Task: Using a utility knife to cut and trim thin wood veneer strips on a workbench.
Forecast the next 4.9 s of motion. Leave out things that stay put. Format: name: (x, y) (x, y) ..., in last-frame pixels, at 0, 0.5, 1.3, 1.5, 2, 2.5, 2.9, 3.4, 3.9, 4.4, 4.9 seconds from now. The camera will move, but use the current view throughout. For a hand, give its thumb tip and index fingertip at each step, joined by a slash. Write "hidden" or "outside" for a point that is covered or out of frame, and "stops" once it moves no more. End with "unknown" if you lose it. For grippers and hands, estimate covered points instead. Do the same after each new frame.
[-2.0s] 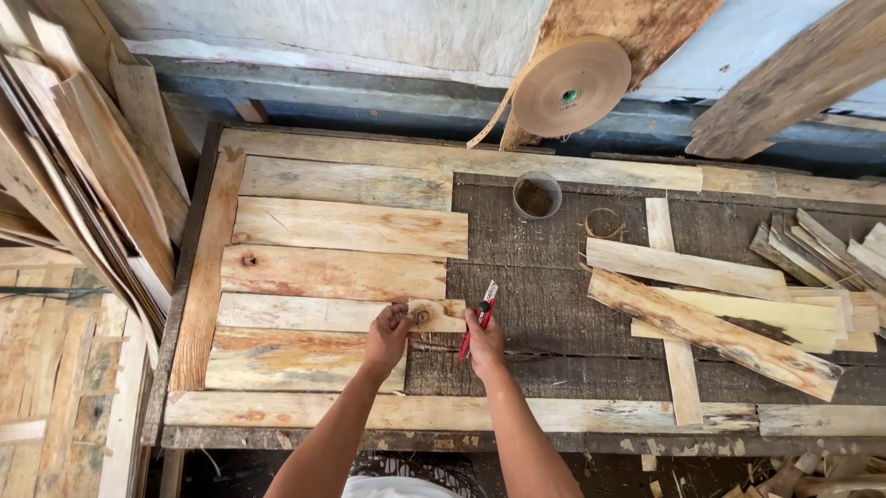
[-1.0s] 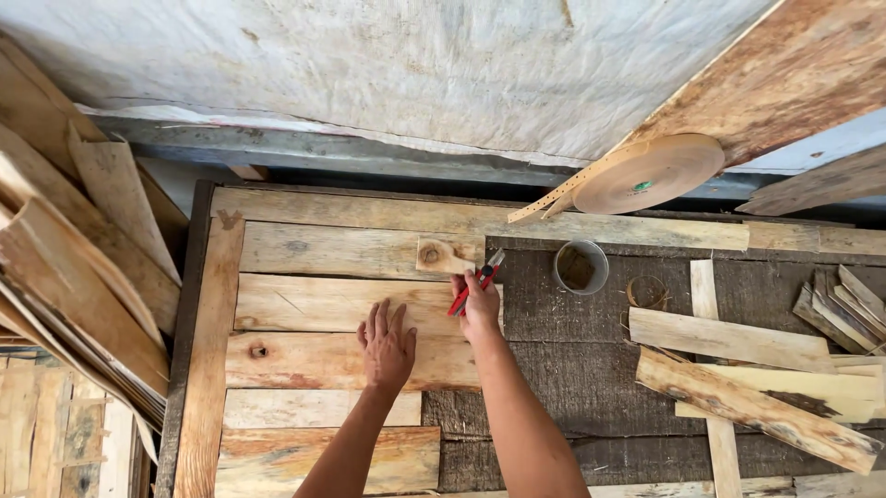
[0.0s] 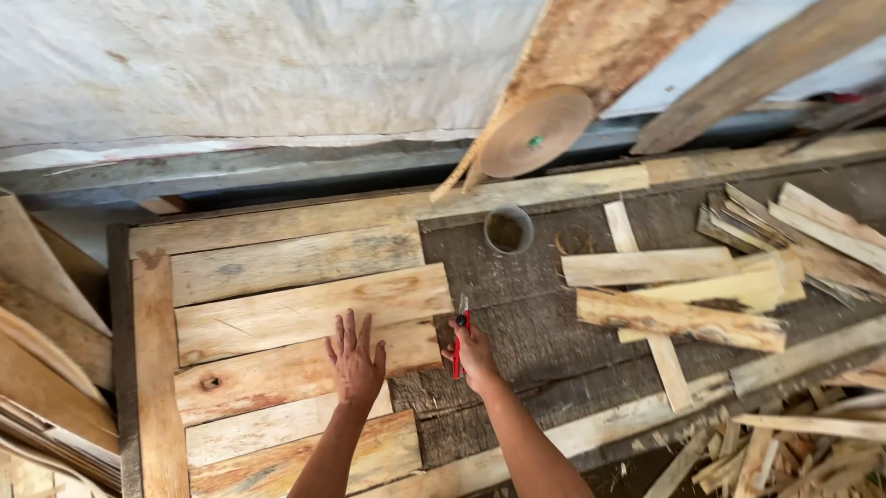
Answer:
red utility knife: (460, 339) (482, 365) (463, 379) (466, 379) (468, 373) (471, 373) (461, 365) (448, 381) stops
plastic cup with sponge: (508, 230) (508, 230) (489, 234) (498, 261) (524, 341) (510, 339) stops
tan veneer strip: (647, 266) (647, 266) (647, 266) (647, 266) (647, 266) (647, 266) (647, 266) (647, 266) (643, 277) (666, 277) (630, 323)
left hand: (381, 343)/(367, 315) (445, 388)/(444, 371) (480, 372)/(459, 373) (483, 371)/(462, 375) (482, 369)/(469, 377) (483, 377)/(475, 375) (509, 364)/(485, 364) (521, 352)/(499, 349) (519, 336)/(507, 338) (538, 326)/(521, 318) (521, 334)/(520, 328)
right hand: (458, 325)/(451, 324) (483, 361)/(489, 352) (488, 269)/(491, 252) (505, 291)/(505, 284) (553, 360)/(553, 360) (570, 358)/(568, 355) (578, 342)/(579, 341) (592, 320)/(590, 316) (601, 297)/(596, 283) (619, 272)/(617, 254) (573, 343)/(572, 299)

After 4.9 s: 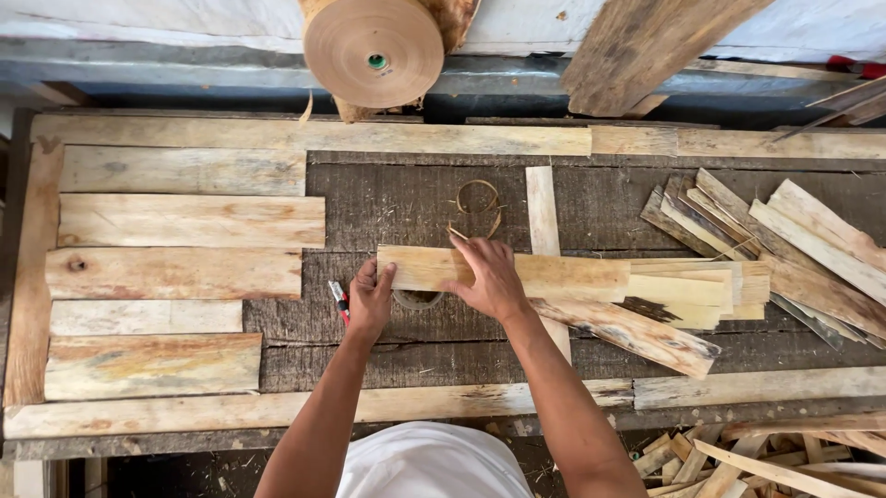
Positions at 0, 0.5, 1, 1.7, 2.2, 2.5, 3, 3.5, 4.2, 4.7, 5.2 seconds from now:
red utility knife: (341, 302) (341, 302) (341, 302) (341, 302) (354, 303) (353, 323) stops
tan veneer strip: (504, 274) (470, 311) (417, 355) (384, 372) (384, 368) (384, 367) (389, 358) (395, 371) stops
dark-stained orange veneer strip: (588, 315) (588, 315) (588, 315) (588, 315) (588, 315) (588, 315) (588, 315) (588, 315) (610, 309) (611, 277) (596, 271)
wide pale veneer strip: (658, 297) (658, 297) (658, 297) (658, 297) (658, 297) (658, 297) (658, 297) (658, 297) (615, 327) (616, 289) (560, 284)
left hand: (391, 264)/(398, 259) (360, 295)/(357, 284) (300, 349)/(302, 343) (256, 371)/(259, 365) (254, 369)/(257, 363) (252, 366)/(255, 358) (263, 362)/(262, 352) (352, 341)/(351, 333) (492, 341)/(491, 313) (513, 310)/(512, 301) (463, 284)/(457, 294)
right hand: (443, 285)/(453, 237) (415, 334)/(415, 281) (360, 385)/(358, 330) (338, 368)/(343, 334) (351, 351)/(357, 319) (335, 384)/(343, 344) (353, 396)/(348, 350) (499, 314)/(509, 322) (544, 306)/(570, 309) (538, 303)/(563, 298) (577, 300)/(570, 306)

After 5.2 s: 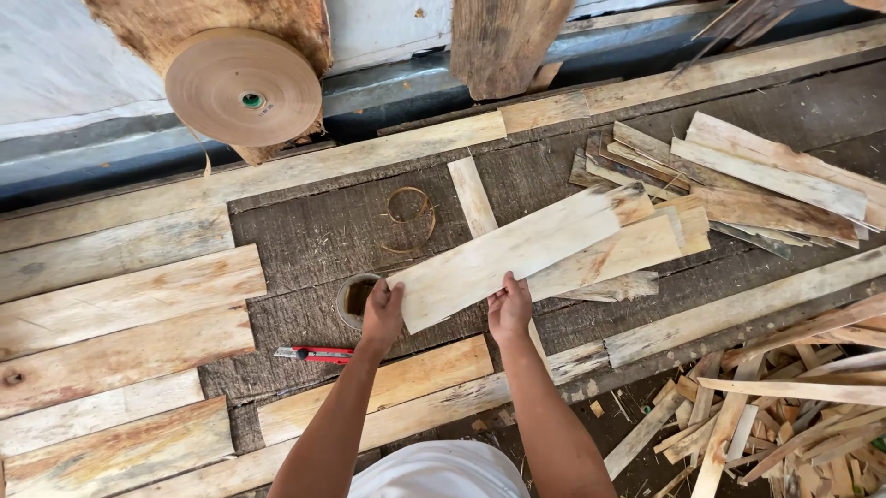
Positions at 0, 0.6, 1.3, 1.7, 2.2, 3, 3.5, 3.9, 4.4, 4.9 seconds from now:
wide pale veneer strip: (504, 260) (380, 311) (285, 296) (272, 276) (271, 283) (268, 240) (325, 213) (343, 215) (337, 206) (339, 204)
curled paper tape scrap: (408, 214) (408, 214) (408, 214) (408, 214) (330, 241) (249, 357) stops
left hand: (402, 283)/(399, 295) (365, 324)/(380, 319) (255, 310)/(267, 310) (235, 282)/(243, 281) (210, 287)/(228, 280) (241, 252)/(251, 260) (268, 245)/(272, 245) (256, 250)/(257, 254) (275, 262)/(252, 234) (276, 262)/(256, 232)
right hand: (515, 270)/(511, 278) (396, 306)/(396, 288) (355, 268)/(358, 250) (385, 200)/(408, 179) (339, 241)/(340, 239) (375, 217)/(369, 217) (400, 212)/(414, 210) (406, 208)/(415, 203) (404, 200)/(431, 184) (420, 198)/(440, 184)

